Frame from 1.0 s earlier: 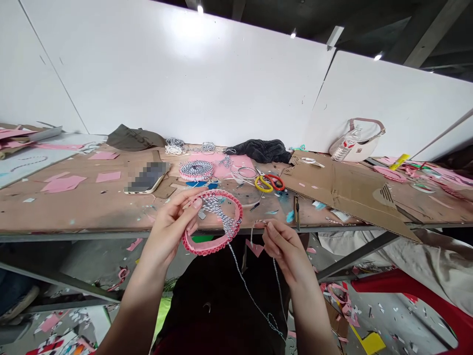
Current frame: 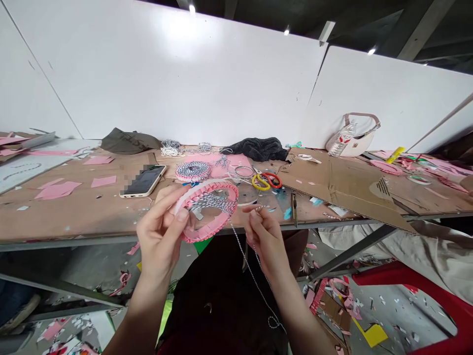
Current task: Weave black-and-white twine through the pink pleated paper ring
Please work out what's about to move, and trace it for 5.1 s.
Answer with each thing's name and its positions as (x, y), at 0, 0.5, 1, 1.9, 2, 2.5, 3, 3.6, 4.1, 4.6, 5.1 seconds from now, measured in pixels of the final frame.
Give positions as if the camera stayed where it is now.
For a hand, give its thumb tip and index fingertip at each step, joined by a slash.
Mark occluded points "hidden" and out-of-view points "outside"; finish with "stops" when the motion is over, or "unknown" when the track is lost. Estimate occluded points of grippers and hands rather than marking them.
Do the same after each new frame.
pink pleated paper ring: (207, 211) (233, 218) (245, 239) (242, 205) (242, 206) (247, 201) (242, 201) (246, 199) (235, 197) (211, 187) (220, 197)
black-and-white twine: (213, 203) (230, 206) (244, 223) (234, 200) (233, 201) (236, 199) (233, 197) (234, 195) (227, 191) (226, 186) (234, 196)
left hand: (187, 210)/(187, 191) (239, 250)/(243, 222) (231, 208)/(240, 198) (207, 194)/(221, 185) (208, 196)/(222, 186) (209, 197)/(223, 190) (206, 197)/(219, 188) (207, 201)/(213, 183) (235, 227)/(239, 210) (190, 209)/(181, 202) (194, 213)/(185, 199)
right hand: (251, 209)/(245, 213) (248, 213)/(250, 229) (266, 209)/(268, 218) (275, 207)/(262, 218) (275, 207)/(262, 219) (276, 198)/(265, 210) (275, 195)/(262, 208) (278, 199)/(268, 212) (247, 210)/(240, 218) (220, 237)/(219, 241) (234, 230)/(231, 235)

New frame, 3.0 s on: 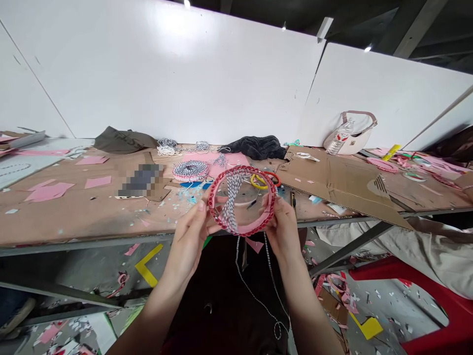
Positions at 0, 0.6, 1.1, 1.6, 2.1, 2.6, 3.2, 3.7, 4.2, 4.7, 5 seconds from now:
pink pleated paper ring: (242, 201) (246, 199) (235, 197) (210, 187) (219, 198) (211, 200) (210, 202) (211, 204) (211, 210) (213, 213) (203, 228)
black-and-white twine: (232, 197) (233, 196) (226, 192) (225, 186) (233, 197) (225, 198) (224, 202) (227, 202) (231, 208) (232, 210) (228, 229)
left hand: (204, 199)/(218, 189) (206, 202)/(211, 183) (235, 228)/(239, 211) (188, 211)/(178, 204) (192, 214)/(183, 201) (175, 208)/(179, 205) (175, 209)/(174, 206) (176, 212)/(175, 211) (173, 227)/(178, 222) (172, 234)/(181, 232) (164, 255)/(166, 259)
right hand: (275, 195)/(262, 208) (279, 199)/(268, 212) (247, 211)/(240, 219) (219, 239)/(219, 243) (234, 232)/(231, 236) (259, 216)/(242, 221) (247, 218)/(244, 220) (262, 197)/(258, 197) (263, 198)/(256, 200) (250, 194)/(251, 185) (240, 219)/(236, 207)

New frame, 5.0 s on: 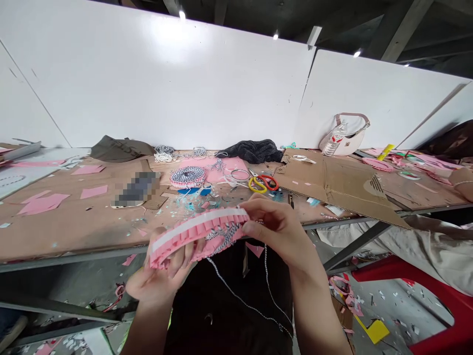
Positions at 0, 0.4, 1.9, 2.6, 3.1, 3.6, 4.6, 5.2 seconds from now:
pink pleated paper ring: (200, 237) (192, 259) (146, 224) (173, 228) (183, 232) (194, 236) (187, 241) (203, 239)
black-and-white twine: (225, 237) (219, 264) (158, 239) (176, 237) (156, 243) (198, 248) (188, 256) (212, 248)
left hand: (161, 267)/(163, 270) (130, 260)/(132, 265) (107, 219)/(102, 232) (148, 220)/(135, 234) unknown
right hand: (236, 226)/(232, 214) (238, 255)/(240, 228) (299, 136)/(299, 136) (223, 206)/(224, 209) (341, 222)/(340, 223) (349, 236)/(347, 222) (381, 259)/(379, 260) (305, 190)/(310, 187)

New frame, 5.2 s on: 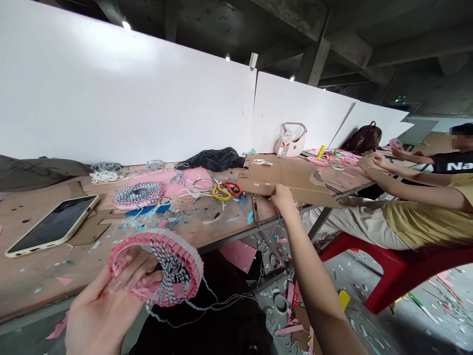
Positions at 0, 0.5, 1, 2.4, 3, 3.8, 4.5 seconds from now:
pink pleated paper ring: (157, 267) (156, 270) (161, 269) (188, 289) (192, 282) (177, 288) (187, 288)
black-and-white twine: (173, 275) (174, 276) (178, 271) (198, 284) (189, 296) (180, 301) (187, 297)
left hand: (126, 264)/(109, 267) (124, 270)/(110, 265) (131, 264)/(114, 267) (161, 284)/(193, 251) (186, 262)/(205, 243) (161, 260)/(183, 250) (187, 256)/(199, 251)
right hand: (266, 191)/(269, 188) (263, 188)/(266, 186) (250, 141)/(253, 138) (205, 298)/(212, 279) (214, 251)/(207, 257) (322, 210)/(326, 214) (263, 231)/(254, 227)

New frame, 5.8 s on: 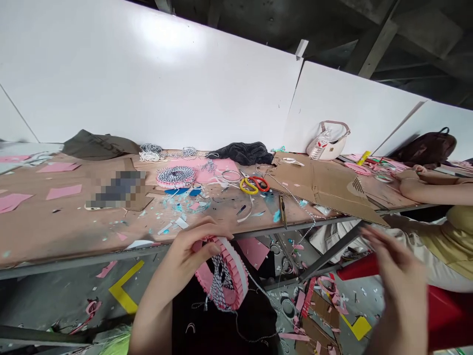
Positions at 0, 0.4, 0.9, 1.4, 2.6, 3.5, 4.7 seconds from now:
left hand: (224, 243)/(236, 238) (229, 245)/(242, 240) (226, 246)/(237, 241) (225, 247)/(236, 243) (227, 242)/(238, 239) (215, 240)/(225, 237) (214, 235)/(222, 236)

